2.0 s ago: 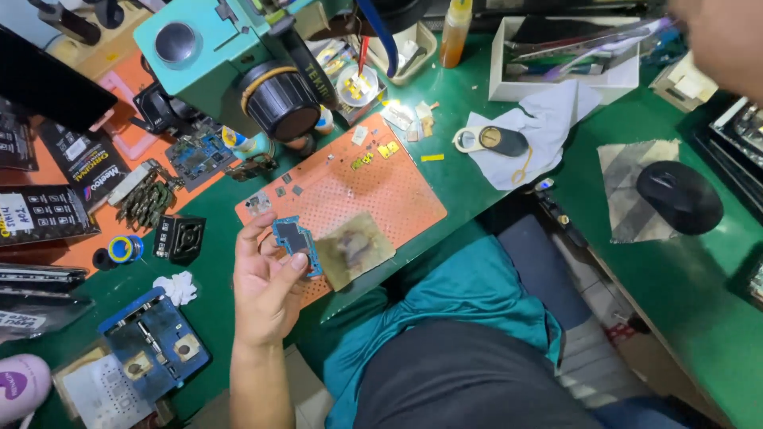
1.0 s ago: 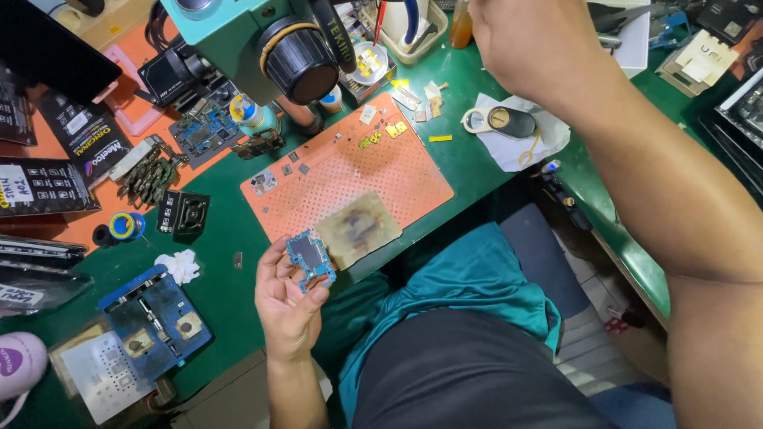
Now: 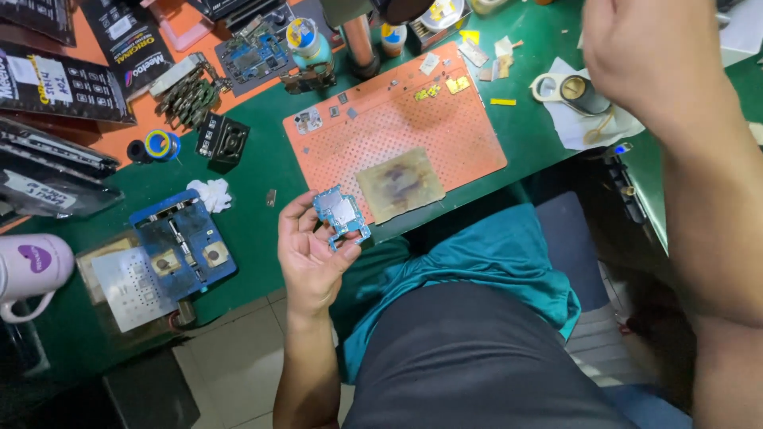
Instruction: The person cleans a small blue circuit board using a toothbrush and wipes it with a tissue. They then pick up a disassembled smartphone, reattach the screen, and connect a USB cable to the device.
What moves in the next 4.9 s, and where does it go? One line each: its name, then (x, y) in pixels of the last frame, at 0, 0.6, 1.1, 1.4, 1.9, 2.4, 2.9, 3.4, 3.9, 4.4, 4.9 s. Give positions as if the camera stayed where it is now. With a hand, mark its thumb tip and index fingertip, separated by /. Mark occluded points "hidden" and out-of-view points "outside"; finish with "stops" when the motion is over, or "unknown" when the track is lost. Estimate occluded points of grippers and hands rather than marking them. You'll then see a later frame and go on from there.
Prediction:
small blue circuit board: (341, 213) (341, 230) (344, 221) (373, 212) (382, 204) stops
purple and white toothbrush: hidden (446, 189) (466, 182) (439, 197) (412, 209) (419, 219) (409, 207) (426, 225) (418, 219) stops
left hand: (355, 245)/(314, 199) (367, 262)/(309, 220) (376, 255)/(310, 212) (397, 238)/(349, 198) (405, 229)/(359, 188) stops

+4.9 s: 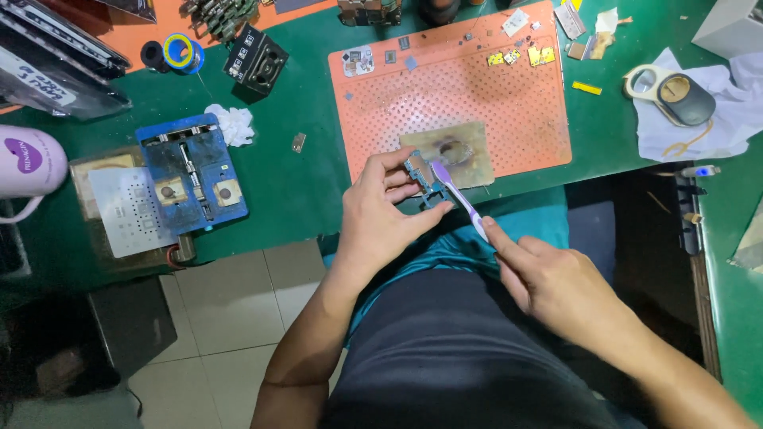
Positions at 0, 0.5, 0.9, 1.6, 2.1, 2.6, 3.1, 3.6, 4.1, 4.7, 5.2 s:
purple and white toothbrush: (460, 199) (468, 194) (471, 212) (464, 201) (466, 205) (468, 202) (462, 198) (468, 221) (464, 221) (457, 207) (466, 199)
right hand: (501, 258)/(480, 224) (500, 260)/(480, 212) (501, 282)/(490, 233) (499, 254)/(478, 221) (502, 262)/(481, 225) (500, 261)/(482, 213) (493, 259)/(474, 216) (495, 282)/(485, 232) (485, 286)/(479, 237) (488, 281)/(479, 232) (508, 262)/(482, 215)

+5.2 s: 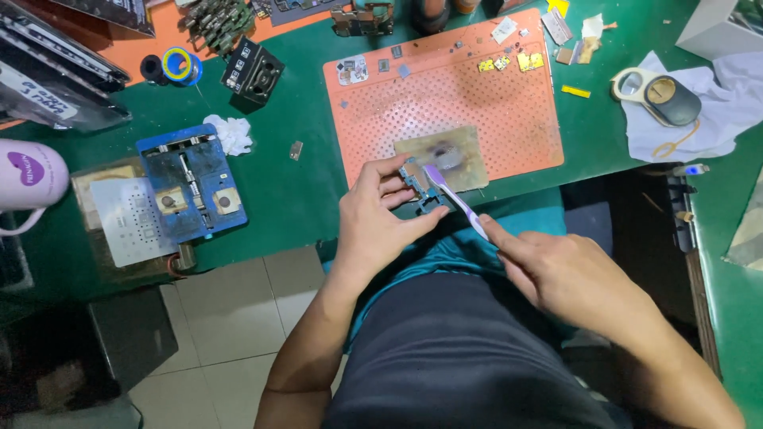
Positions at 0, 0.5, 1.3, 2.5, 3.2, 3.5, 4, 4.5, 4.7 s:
small blue circuit board: (420, 184) (422, 184) (420, 186) (422, 190) (425, 195) (429, 198) (470, 232) (495, 240) (487, 241)
purple and white toothbrush: (457, 200) (462, 212) (452, 197) (709, 166) stops
white tissue: (703, 107) (703, 107) (703, 107) (730, 108) outside (754, 154) (496, 225) (506, 246) (496, 238)
folding magnifier loupe: (657, 94) (657, 94) (657, 94) (657, 94) outside outside outside stops
left hand: (446, 214)/(404, 162) (447, 214)/(404, 162) (446, 214)/(403, 160) (437, 227)/(401, 167) (438, 231)/(405, 171) (446, 237)/(416, 171) (479, 274)/(489, 207) (485, 250)/(472, 231) (469, 243)/(468, 235)
right hand: (505, 263)/(477, 218) (494, 277)/(477, 227) (490, 265)/(469, 218) (753, 98)/outside outside outside (498, 229)/(500, 205) (497, 250)/(513, 243) (522, 275)/(511, 240)

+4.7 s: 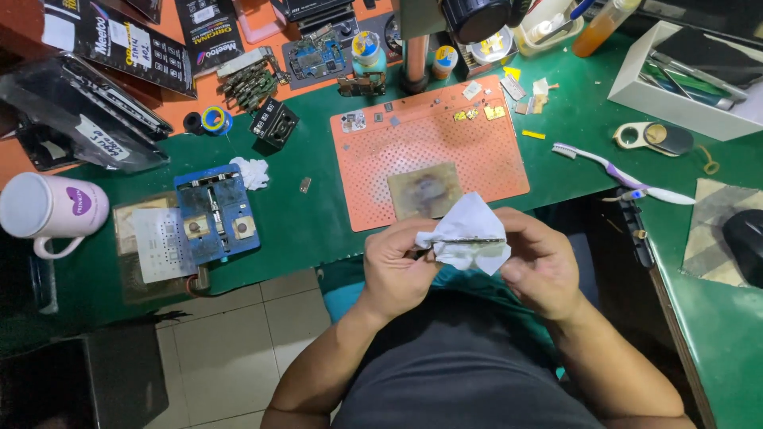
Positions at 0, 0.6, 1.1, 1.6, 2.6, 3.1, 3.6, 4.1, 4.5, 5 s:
small blue circuit board: (465, 242) (470, 248) (471, 264) (452, 250) (444, 269) (436, 254) (433, 274) (414, 265) (432, 233) (442, 237)
white tissue: (470, 234) (463, 236) (465, 247) (470, 221) (483, 248) (456, 268) (517, 209) (474, 216) (475, 223) (539, 199)
left hand: (452, 247)/(450, 238) (461, 252)/(454, 247) (453, 256)/(451, 252) (476, 296)/(411, 203) (470, 315)/(434, 229) (459, 308)/(426, 210) (438, 325)/(422, 225) (420, 319)/(407, 220) (422, 239)/(414, 225) (429, 244)/(424, 229)
right hand: (493, 266)/(483, 239) (476, 257)/(478, 253) (477, 266)/(480, 264) (483, 260)/(476, 261) (457, 270)/(469, 244) (474, 272)/(477, 280) (528, 228)/(517, 237) (483, 233)/(482, 243) (477, 238)/(477, 234) (526, 216)/(532, 216)

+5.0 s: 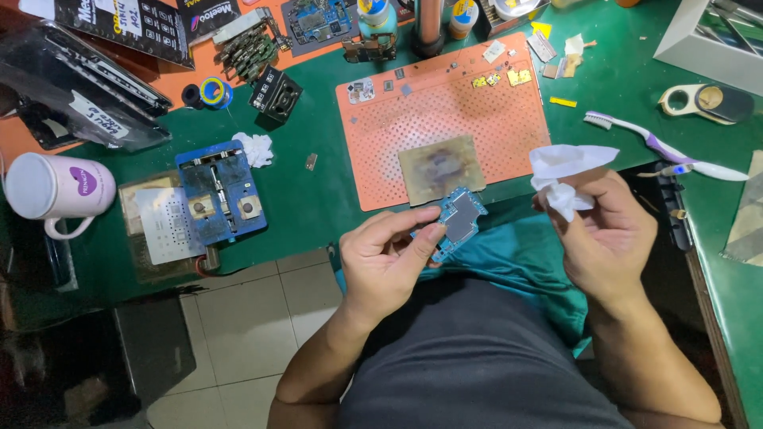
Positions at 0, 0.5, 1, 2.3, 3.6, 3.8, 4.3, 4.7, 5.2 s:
small blue circuit board: (454, 222) (454, 223) (583, 351) hidden outside outside outside outside outside
white tissue: (565, 175) (655, 132) (702, 119) stops
left hand: (440, 230)/(435, 213) (440, 231)/(433, 215) (499, 353)/(521, 334) outside outside outside outside outside outside
right hand: (550, 198)/(557, 197) (628, 169)/(648, 138) (672, 142)/(741, 107) unknown

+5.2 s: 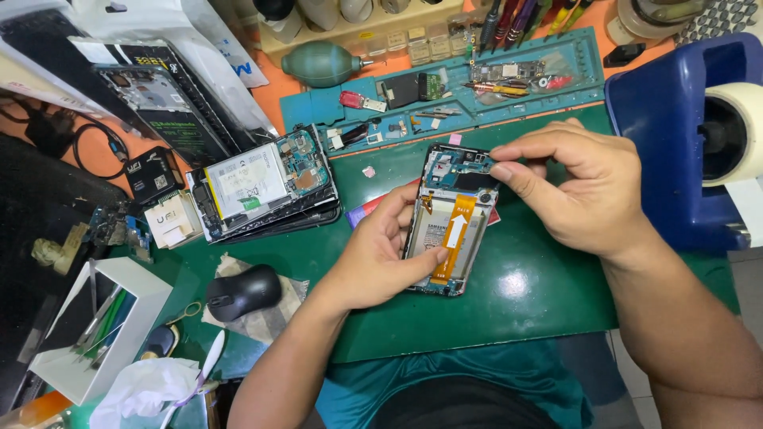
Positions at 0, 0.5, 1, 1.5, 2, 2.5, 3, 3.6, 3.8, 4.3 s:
small blue circuit board: (461, 173) (460, 178) (457, 178) (461, 176) (461, 183) (449, 180) (454, 183) stops
left hand: (444, 252)/(437, 192) (443, 256)/(436, 192) (449, 267)/(437, 193) (451, 271)/(437, 192) (441, 255)/(440, 202) (447, 240)/(436, 190) stops
right hand: (491, 168)/(500, 156) (488, 172)/(497, 158) (482, 173)/(491, 163) (505, 159)/(502, 124) (473, 186)/(475, 140) (448, 208)/(443, 174) (452, 210)/(452, 189) stops

